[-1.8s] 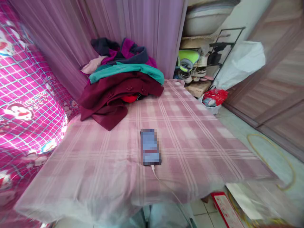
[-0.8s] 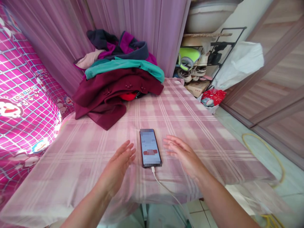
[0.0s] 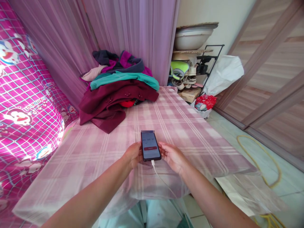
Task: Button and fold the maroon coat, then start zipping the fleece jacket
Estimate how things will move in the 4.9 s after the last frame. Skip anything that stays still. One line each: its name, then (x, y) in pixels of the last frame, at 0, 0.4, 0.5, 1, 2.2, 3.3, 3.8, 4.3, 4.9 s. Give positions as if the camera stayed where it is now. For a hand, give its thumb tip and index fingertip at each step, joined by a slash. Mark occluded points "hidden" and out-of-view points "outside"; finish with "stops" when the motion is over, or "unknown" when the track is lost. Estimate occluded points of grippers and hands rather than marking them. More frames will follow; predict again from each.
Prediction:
smartphone with white cable: (151, 146) (160, 137) (164, 136) (193, 119) (202, 131) stops
maroon coat: (114, 101) (114, 101) (114, 101) (114, 101) (109, 97) (108, 96) (84, 98) (99, 105) (117, 109)
left hand: (144, 143)/(149, 144) (157, 135)/(157, 135) (161, 134)/(160, 133) (143, 133)/(142, 129) (105, 106)/(105, 101) (96, 103)/(99, 103) (61, 133)/(77, 129) (62, 112)/(74, 109) (94, 114)/(97, 112)
right hand: (160, 146)/(159, 143) (167, 137)/(163, 137) (172, 136)/(164, 137) (198, 124)/(196, 121) (171, 132)/(169, 129) (171, 132)/(169, 129) (165, 128)/(163, 119) (139, 102)/(136, 95) (153, 104)/(154, 106)

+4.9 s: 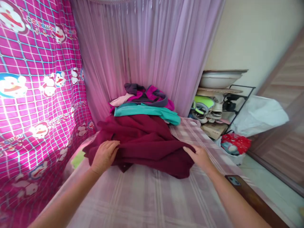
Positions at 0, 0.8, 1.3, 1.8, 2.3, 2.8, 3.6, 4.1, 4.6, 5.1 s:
maroon coat: (142, 144) (140, 146) (139, 146) (146, 157) (150, 155) (163, 137) (150, 142) (151, 137) (155, 145) (153, 146)
left hand: (117, 147)/(120, 143) (120, 160)/(123, 151) (128, 161)/(122, 148) (120, 170)/(119, 147) (115, 155)/(115, 149) (91, 100)/(94, 93) (111, 161)/(104, 149) (105, 143)/(105, 134) (110, 142)/(110, 134) (119, 130)/(113, 124)
right hand: (184, 147)/(182, 147) (182, 157)/(183, 152) (181, 163)/(181, 156) (204, 190)/(197, 176) (209, 168)/(206, 158) (237, 113)/(239, 104) (195, 178)/(187, 168) (227, 150)/(221, 151) (234, 172)/(219, 165) (183, 134)/(183, 127)

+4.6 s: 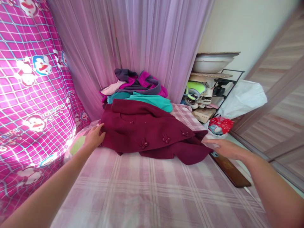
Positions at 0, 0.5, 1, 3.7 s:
maroon coat: (148, 131) (147, 133) (142, 138) (152, 139)
left hand: (104, 132)/(104, 124) (112, 120)/(106, 114) (114, 121)/(112, 122) unknown
right hand: (215, 148)/(203, 144) (174, 120)/(174, 114) (163, 122)/(164, 121) (185, 128)/(180, 128)

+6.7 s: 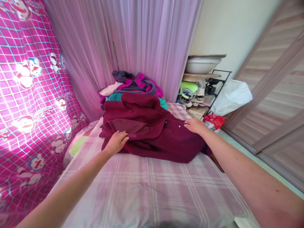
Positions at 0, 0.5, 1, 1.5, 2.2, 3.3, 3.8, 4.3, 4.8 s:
maroon coat: (152, 129) (148, 128) (143, 130) (142, 128) (146, 132) (144, 137) stops
left hand: (129, 137)/(129, 137) (76, 100)/(82, 108) (105, 118)/(100, 116) (107, 143)/(107, 140) (108, 149)/(103, 143) (123, 158)/(128, 153) (130, 154)/(130, 154) (128, 151)/(128, 153) (102, 131)/(104, 132)
right hand: (184, 124)/(183, 124) (195, 122)/(191, 123) (158, 141)/(160, 141) (163, 146)/(162, 147) (173, 153)/(170, 152) (186, 136)/(186, 133) (171, 137)/(167, 132) (167, 150)/(165, 150) (173, 130)/(171, 132)

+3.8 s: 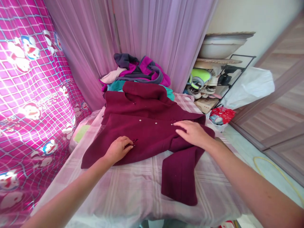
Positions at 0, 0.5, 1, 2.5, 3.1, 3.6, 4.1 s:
left hand: (132, 146)/(133, 145) (130, 142)/(131, 145) (103, 121)/(106, 121) (128, 123)/(129, 125) (130, 125)/(130, 124) (129, 105)/(128, 106) (129, 97)/(129, 99)
right hand: (177, 130)/(173, 125) (172, 144)/(169, 143) (180, 123)/(177, 125) (174, 128)/(175, 129) (178, 131)/(180, 136) (176, 131)/(174, 131) (178, 114)/(177, 115)

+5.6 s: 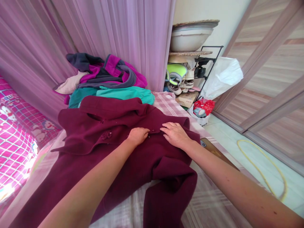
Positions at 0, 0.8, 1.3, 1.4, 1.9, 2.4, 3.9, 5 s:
left hand: (148, 134)/(150, 132) (142, 128)/(145, 128) (142, 126)/(143, 125) (144, 125)/(146, 124) (161, 135)/(162, 131) (165, 130)/(167, 130) (169, 136)/(168, 137) (166, 136)/(171, 134)
right hand: (164, 134)/(160, 130) (168, 135)/(166, 127) (168, 134)/(172, 128) (167, 136)/(171, 128) (174, 133)/(177, 126) (175, 134)/(177, 132) (179, 138)/(178, 139) (175, 142)/(175, 138)

